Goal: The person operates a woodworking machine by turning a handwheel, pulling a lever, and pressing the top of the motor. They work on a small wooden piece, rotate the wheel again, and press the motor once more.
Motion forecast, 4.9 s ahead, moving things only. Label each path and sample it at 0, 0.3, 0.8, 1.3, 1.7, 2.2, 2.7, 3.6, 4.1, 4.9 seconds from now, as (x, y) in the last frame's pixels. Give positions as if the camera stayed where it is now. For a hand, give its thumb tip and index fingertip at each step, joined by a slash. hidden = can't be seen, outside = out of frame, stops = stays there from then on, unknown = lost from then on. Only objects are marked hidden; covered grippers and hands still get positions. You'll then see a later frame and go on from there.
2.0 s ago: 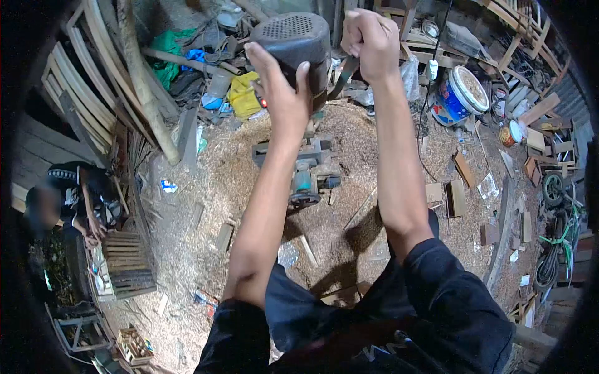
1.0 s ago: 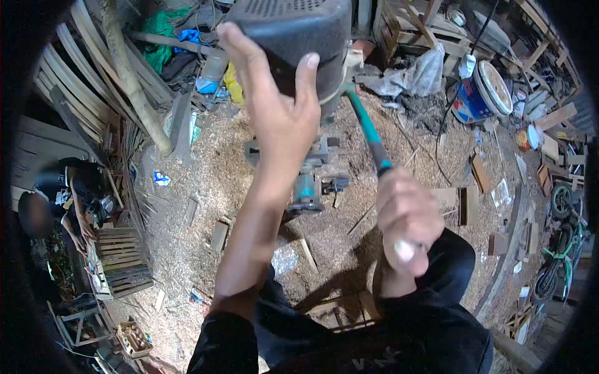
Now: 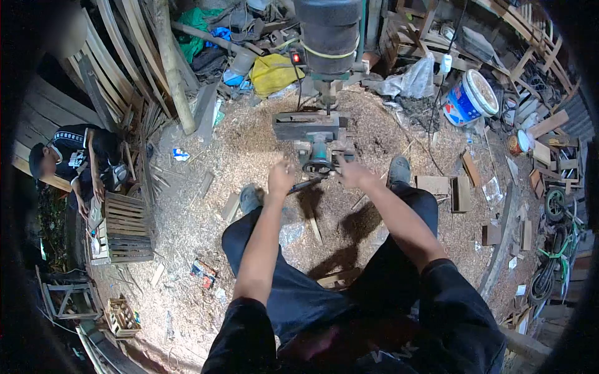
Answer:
teal feed lever with black grip: (362, 23) (362, 23) (362, 23) (362, 23) (362, 23) (362, 23) outside (382, 8) (378, 21) (374, 65)
dark grey vented motor head: (329, 33) (329, 33) (329, 33) (329, 33) (329, 33) (329, 33) (335, 26) (332, 25) (330, 26) (340, 41)
left hand: (290, 168)/(287, 166) (295, 190)/(291, 189) (294, 192)/(288, 191) (293, 164)/(292, 158) (314, 57)/(300, 49) outside (357, 3)/outside (347, 31)/(333, 4) (348, 24)/(342, 4) (348, 30)/(339, 14)
right hand: (336, 173)/(339, 153) (323, 165)/(329, 162) (320, 164)/(327, 162) (339, 163)/(342, 155) (392, 89)/(393, 90) outside/(386, 2) outside outside outside/(390, 10) (391, 91)/(393, 100)

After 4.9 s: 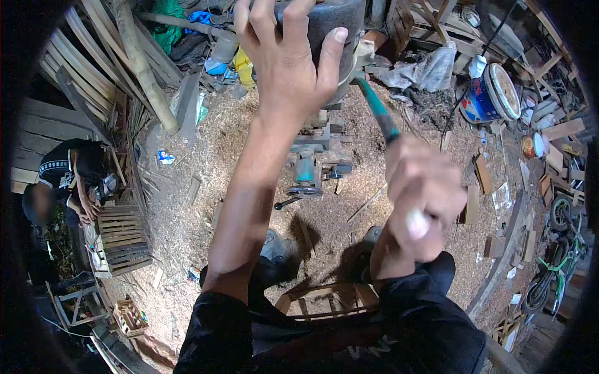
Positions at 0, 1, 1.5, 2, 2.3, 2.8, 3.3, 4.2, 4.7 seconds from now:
teal feed lever with black grip: (385, 122) outside outside outside outside outside outside (407, 71) (376, 112)
dark grey vented motor head: (328, 37) (314, 30) (314, 30) (314, 30) (314, 30) (314, 30) (316, 29) (319, 26) (326, 40)
left hand: (336, 27)/outside (245, 129)/(227, 109) (281, 207)/(280, 204) (285, 209)/(283, 201) (285, 210)/(281, 201) outside unknown
right hand: (407, 218)/(408, 207) (349, 115)/(350, 105) (318, 194)/(324, 189) (314, 195)/(319, 190) (311, 193)/(320, 190) outside unknown

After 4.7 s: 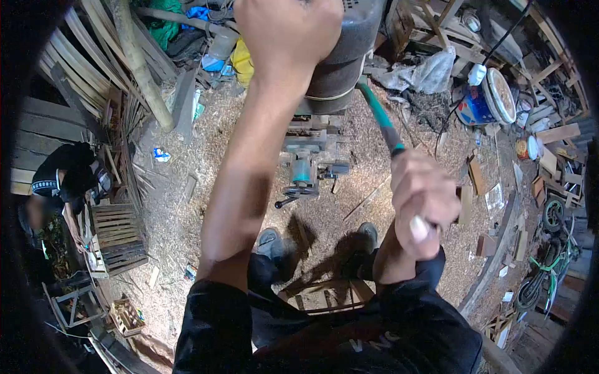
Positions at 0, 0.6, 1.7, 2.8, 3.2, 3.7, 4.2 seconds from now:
teal feed lever with black grip: (387, 129) (398, 132) hidden (372, 44) stops
dark grey vented motor head: (339, 51) (338, 41) (312, 82) stops
metal lever with black ball knob: (285, 201) (285, 201) (287, 201) (303, 204) (288, 199) (284, 197) (279, 212)
left hand: outside outside (282, 197)/(282, 203) (300, 205)/(293, 202) (279, 202)/(278, 200) (277, 183)/(275, 181) (310, 176)/(304, 170)
right hand: (410, 223)/(410, 212) (470, 190)/(422, 172) (301, 206)/(307, 185) (344, 200)/(346, 191) (333, 200)/(337, 194) (331, 190)/(334, 186) (337, 174)/(343, 175)

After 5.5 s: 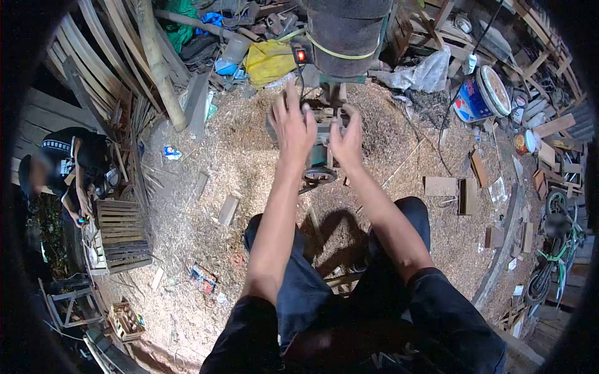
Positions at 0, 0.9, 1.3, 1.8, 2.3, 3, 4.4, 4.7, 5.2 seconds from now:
left hand: (308, 109)/(291, 80) (311, 106)/(303, 84) (318, 154)/(309, 148) (321, 153)/(319, 149) stops
right hand: (335, 123)/(346, 109) (321, 153)/(329, 148) (353, 160)/(356, 163) (350, 155)/(348, 161) (365, 157)/(357, 160) (363, 159)/(358, 168) (338, 162)/(351, 160) (348, 157)/(337, 163) (349, 157)/(338, 161)

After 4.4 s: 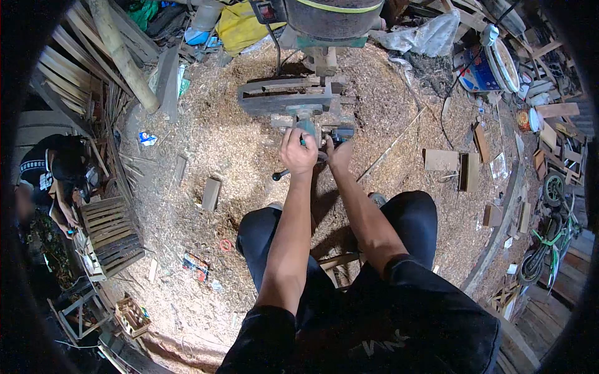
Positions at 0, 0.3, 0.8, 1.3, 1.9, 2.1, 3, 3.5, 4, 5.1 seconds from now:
metal lever with black ball knob: (281, 175) (281, 175) (281, 175) (281, 175) (281, 175) (281, 175) (281, 175) (281, 175) (294, 167) (289, 170)
left hand: (304, 133)/(304, 135) (304, 133)/(304, 134) (302, 133)/(303, 134) (260, 137)/(270, 130) (296, 130)/(289, 127) (313, 135)/(310, 129) (312, 134)/(310, 129) (291, 135)/(293, 130) (285, 170)/(273, 168) (281, 178)/(280, 173)
right hand: (327, 137)/(343, 133) (340, 131)/(326, 137) (340, 131)/(327, 136) (340, 132)/(328, 138) (347, 137)/(327, 140) (355, 134)/(333, 135) (367, 137)/(358, 135) (347, 135)/(344, 141) (347, 141)/(350, 145) (334, 155)/(343, 153)

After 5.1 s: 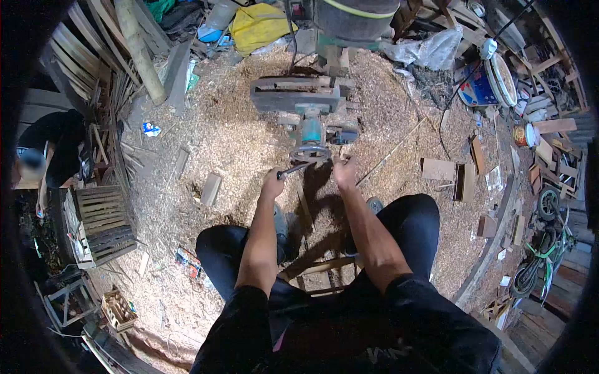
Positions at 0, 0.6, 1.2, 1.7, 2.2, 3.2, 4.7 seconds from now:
teal feed lever with black grip: hidden hidden outside outside outside (446, 23) hidden
dark grey vented motor head: (356, 16) (356, 16) (356, 16) (356, 16) outside outside outside
left hand: (283, 176)/(282, 171) (285, 175)/(285, 171) (303, 81)/(280, 42) (323, 14)/outside unknown
right hand: (337, 157)/(345, 156) (341, 156)/(348, 156) (390, 66)/(394, 65) outside unknown

